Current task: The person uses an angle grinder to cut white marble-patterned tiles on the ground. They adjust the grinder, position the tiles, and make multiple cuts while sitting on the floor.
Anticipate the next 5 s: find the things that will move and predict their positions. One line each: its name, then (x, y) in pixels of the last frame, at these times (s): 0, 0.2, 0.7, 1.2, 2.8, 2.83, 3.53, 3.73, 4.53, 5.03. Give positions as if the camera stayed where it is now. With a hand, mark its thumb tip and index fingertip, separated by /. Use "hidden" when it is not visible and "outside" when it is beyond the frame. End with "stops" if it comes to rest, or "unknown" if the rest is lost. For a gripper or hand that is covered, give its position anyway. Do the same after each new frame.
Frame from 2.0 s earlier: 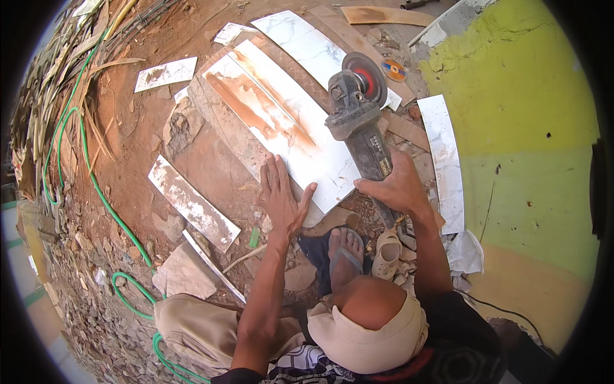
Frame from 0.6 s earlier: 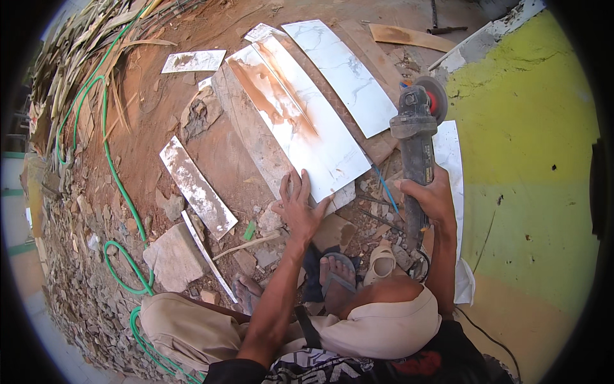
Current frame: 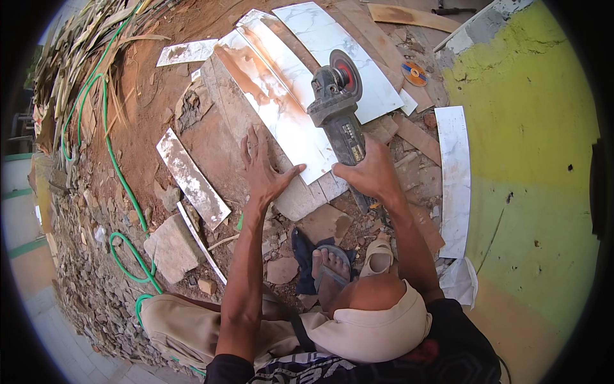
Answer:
angle grinder: (342, 123) (306, 133) (291, 140) (289, 140) (291, 141) (290, 141) (298, 148) (298, 149) (304, 157) (307, 164)
left hand: (303, 168)/(260, 130) (295, 167)/(258, 110) (285, 171)/(263, 108) (288, 172)/(275, 114) (288, 176)/(268, 114) (288, 176)/(268, 114) (287, 175)/(259, 107) stops
right hand: (338, 165)/(350, 152) (313, 176)/(329, 161) (305, 181)/(318, 163) (303, 178)/(318, 164) (305, 184)/(318, 169) (305, 185)/(318, 170) (315, 191)/(325, 179) (315, 193)/(324, 181) (318, 199)/(329, 187) (321, 204)/(334, 189)

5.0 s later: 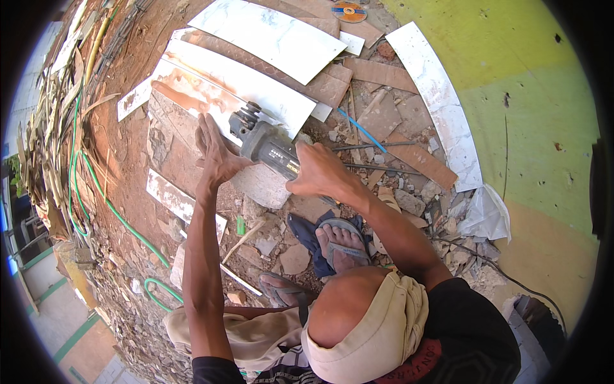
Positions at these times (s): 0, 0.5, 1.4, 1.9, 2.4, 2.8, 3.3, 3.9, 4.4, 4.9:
angle grinder: (269, 148) (274, 151) (283, 156) (289, 160) (294, 163) (298, 166) (303, 169) (260, 140) (239, 129) (233, 124)
right hand: (298, 182)/(308, 162) (302, 188)/(312, 165) (311, 191)/(321, 167) (317, 197)/(327, 172) (322, 198)/(333, 176) (327, 200)/(335, 177) (332, 203)/(340, 181) (290, 174)/(300, 156) (266, 159)/(279, 148) (251, 158)/(270, 145)

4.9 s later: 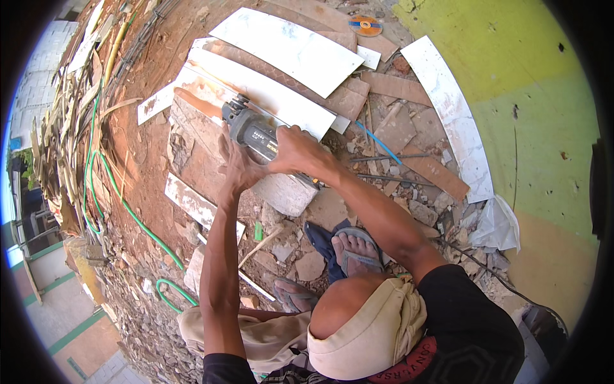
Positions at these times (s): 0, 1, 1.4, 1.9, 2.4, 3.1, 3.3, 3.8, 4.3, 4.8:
angle grinder: (255, 133) (242, 123) (243, 124) (247, 125) (253, 130) (260, 135) (260, 134) (264, 138) (268, 141) (271, 142)
left hand: (284, 169)/(246, 121) (285, 172)/(241, 131) (283, 173)/(241, 129) (284, 172)/(247, 126) (282, 170)/(243, 122) (280, 168)/(239, 122) (280, 169)/(238, 122) (281, 170)/(238, 122) (279, 172)/(229, 124) (281, 172)/(227, 124)
right hand: (272, 166)/(290, 154) (269, 152)/(275, 147) (269, 152)/(275, 146) (273, 157)/(280, 147) (277, 162)/(287, 153) (267, 170)/(293, 155) (270, 169)/(294, 157) (287, 167)/(301, 160) (292, 172)/(303, 162) (298, 175)/(309, 166)

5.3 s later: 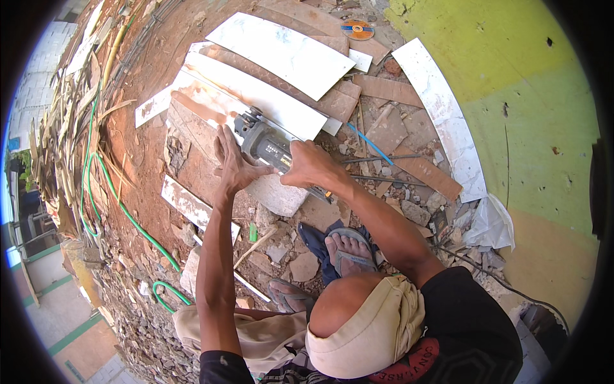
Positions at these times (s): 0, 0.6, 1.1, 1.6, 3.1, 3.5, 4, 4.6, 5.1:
angle grinder: (268, 146) (273, 149) (276, 151) (279, 153) (294, 163) (299, 167) (308, 173) (303, 168) (301, 169)
right hand: (292, 177)/(303, 167) (302, 177)/(309, 173) (303, 185)/(311, 171) (306, 185)/(313, 171) (317, 195)/(327, 175) (324, 200)/(333, 179) (332, 205)/(340, 185) (327, 199)/(335, 179) (324, 203)/(333, 180)

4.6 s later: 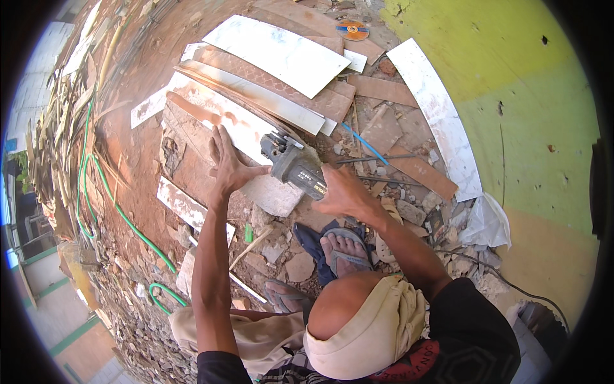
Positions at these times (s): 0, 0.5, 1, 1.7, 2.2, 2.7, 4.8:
angle grinder: (297, 168) (296, 170) (298, 172) (301, 174) (306, 150) (357, 113) (412, 117)
dust-stained white marble tile: (228, 116) (228, 116) (228, 116) (228, 116) (228, 116) (228, 116) (177, 270)
right hand: (322, 199)/(329, 179) (319, 203)/(328, 180) (322, 206)/(331, 184) (327, 206)/(334, 185) (328, 192)/(334, 170) (348, 154)/(353, 140) (407, 142)/(411, 139)

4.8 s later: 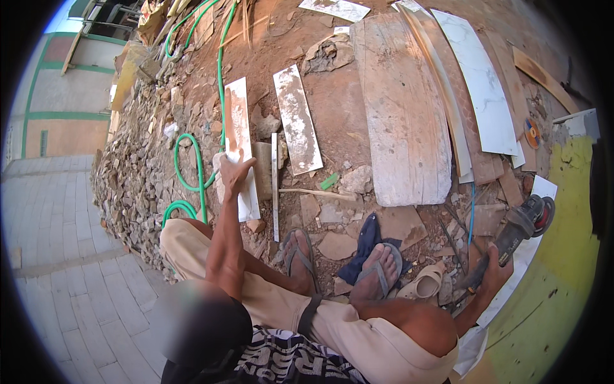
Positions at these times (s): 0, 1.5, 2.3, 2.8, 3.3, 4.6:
angle grinder: (513, 233) (507, 232) (510, 238) (510, 234) (511, 246) (507, 230)
narrow white tile strip: (446, 91) (456, 115) (454, 116) (452, 93) stops
wide white marble tile: (482, 84) (482, 84) (482, 84) (482, 84) (489, 80) (410, 106)
left hand: (254, 161)/(227, 155) (444, 89)/(425, 78) (445, 94)/(428, 84) (475, 108)/(461, 107) (492, 95)/(479, 97) (408, 159)/(400, 156)
right hand: (495, 244)/(497, 244) (481, 244)/(487, 245) (485, 249)/(491, 249) (484, 245)/(491, 245) (486, 256)/(491, 257) (482, 244)/(488, 243)

